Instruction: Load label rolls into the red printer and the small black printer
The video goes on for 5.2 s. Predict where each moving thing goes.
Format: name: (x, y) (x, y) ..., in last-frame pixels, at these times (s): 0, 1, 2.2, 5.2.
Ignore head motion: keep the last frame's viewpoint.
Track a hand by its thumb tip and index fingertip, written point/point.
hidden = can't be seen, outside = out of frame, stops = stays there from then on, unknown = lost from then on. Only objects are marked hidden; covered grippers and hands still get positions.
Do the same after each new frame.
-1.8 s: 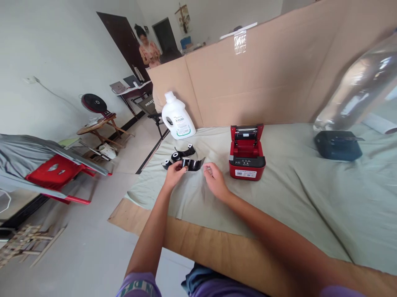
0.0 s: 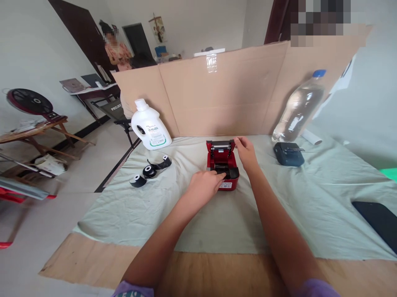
red label printer: (223, 171) (222, 169) (223, 169) (159, 152)
black label roll: (166, 161) (166, 161) (160, 164) (154, 187)
left hand: (220, 180)/(225, 176) (209, 165)/(208, 156) (162, 161)/(159, 152) (230, 214)/(232, 195)
right hand: (235, 140)/(232, 141) (235, 163)/(232, 153) (235, 164)/(233, 154) (277, 157)/(301, 150)

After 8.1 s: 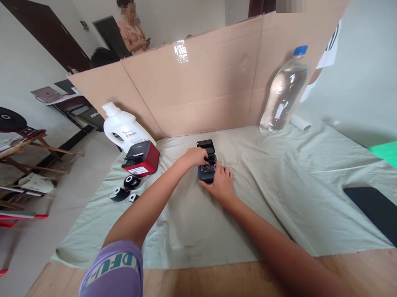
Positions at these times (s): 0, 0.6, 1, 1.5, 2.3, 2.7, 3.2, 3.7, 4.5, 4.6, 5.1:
black label roll: (134, 198) (134, 198) (134, 198) (133, 199) (132, 199) (153, 177) (203, 156) (205, 160) (205, 165) stops
thin black label roll: hidden (203, 160) (207, 158) (151, 180) (155, 192) stops
left hand: (208, 164)/(207, 164) (198, 163)/(198, 159) (204, 165)/(206, 162) (159, 181)/(155, 179) (139, 197)/(136, 193) (150, 175)/(153, 167) (204, 154)/(203, 151) (202, 160)/(201, 156) (203, 157)/(196, 148) (203, 157)/(195, 148) (197, 160)/(201, 156)
right hand: (203, 179)/(217, 161) (203, 179)/(214, 163) (204, 179)/(215, 165) (205, 179)/(215, 167) (204, 179)/(215, 166) (203, 178)/(215, 163) (222, 165)/(217, 163) (215, 168)/(215, 171) (216, 168)/(214, 164) (216, 169)/(213, 165) (220, 169)/(215, 168)

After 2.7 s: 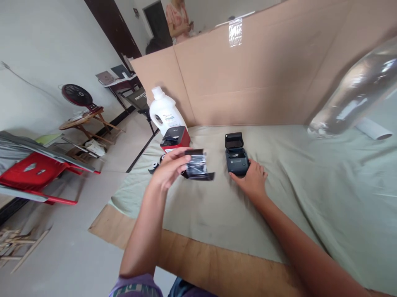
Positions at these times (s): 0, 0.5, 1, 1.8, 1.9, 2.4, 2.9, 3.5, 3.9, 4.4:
small black printer: (236, 159) (237, 161) (236, 161) (237, 163) (238, 163) (238, 163) (238, 165) (238, 165) (237, 164) (247, 165)
black label roll: (194, 158) (238, 149) (238, 154) (238, 158) (238, 158) (238, 158) hidden hidden hidden hidden
left hand: (191, 156)/(192, 150) (238, 147)/(236, 144) (233, 153)/(233, 150) (235, 150)/(228, 140) (235, 150)/(227, 140) (229, 153)/(233, 149) (233, 156)/(233, 147) (231, 157)/(231, 147) (228, 162)/(231, 148) (247, 178)/(242, 145)
right hand: (233, 171)/(248, 159) (257, 161)/(250, 159) (248, 164)/(247, 166) (250, 164)/(246, 160) (249, 165)/(245, 161) (254, 165)/(247, 164) (243, 155)/(242, 148) (247, 156)/(245, 149) (247, 170)/(246, 154) (250, 179)/(256, 154)

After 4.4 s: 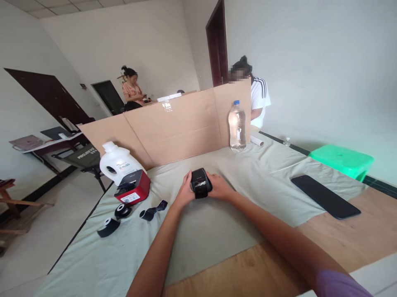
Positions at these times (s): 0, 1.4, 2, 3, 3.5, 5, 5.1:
red label printer: (133, 188) (133, 188) (135, 184) (194, 182) (195, 182) (195, 186) (194, 186)
small black printer: (200, 182) (246, 158) stops
left hand: (203, 192)/(192, 168) (112, 181)/(103, 178) (121, 187)/(127, 186) (189, 193)/(179, 180) (188, 195)/(185, 190) (179, 189)/(183, 188) (179, 189)/(183, 188)
right hand: (204, 192)/(203, 171) (209, 169)/(205, 166) (130, 196)/(136, 174) (194, 195)/(205, 168) (195, 194)/(203, 170) (200, 176)/(201, 167) (199, 177)/(198, 170)

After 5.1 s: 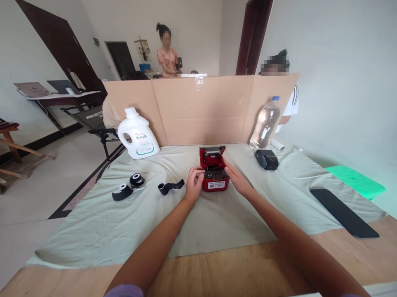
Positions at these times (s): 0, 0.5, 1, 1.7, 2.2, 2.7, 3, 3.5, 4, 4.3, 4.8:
black label roll: hidden hidden (213, 162) (169, 159) (142, 163) (150, 164) (152, 164) (152, 161) stops
thin black label roll: (163, 188) (163, 188) (163, 188) (163, 188) (163, 188) (163, 188) (163, 188) (163, 189) (178, 163) (206, 156) (211, 161)
left hand: (202, 174)/(205, 174) (202, 173)/(205, 173) (199, 170)/(202, 169) (170, 164)/(171, 156) (144, 159)/(139, 161) (152, 163)/(147, 159) (154, 162)/(148, 154) (167, 189)/(163, 181) unknown
right hand: (226, 167)/(221, 160) (216, 163)/(211, 164) (214, 158)/(211, 159) (181, 173)/(181, 162) (161, 229)/(151, 225) (161, 227)/(151, 223) (161, 228)/(152, 223) (162, 225)/(154, 222) (183, 169)/(178, 170) (209, 153)/(204, 150) (216, 159)/(213, 158)

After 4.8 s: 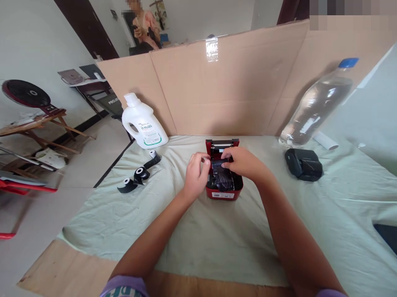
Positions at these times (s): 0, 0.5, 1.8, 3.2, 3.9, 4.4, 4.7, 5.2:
black label roll: (154, 157) (154, 157) (154, 157) (143, 193) stops
left hand: (210, 162)/(213, 161) (221, 193)/(225, 181) (222, 193)/(225, 183) (145, 193)/(145, 185) (212, 170)/(208, 152) (211, 172)/(208, 153) (210, 169)/(208, 152) (210, 173)/(206, 153)
right hand: (225, 163)/(222, 161) (226, 165)/(223, 162) (236, 164)/(233, 153) (236, 173)/(235, 154) (236, 173)/(234, 156) (237, 172)/(235, 155) (238, 169)/(235, 155) (237, 171)/(239, 153)

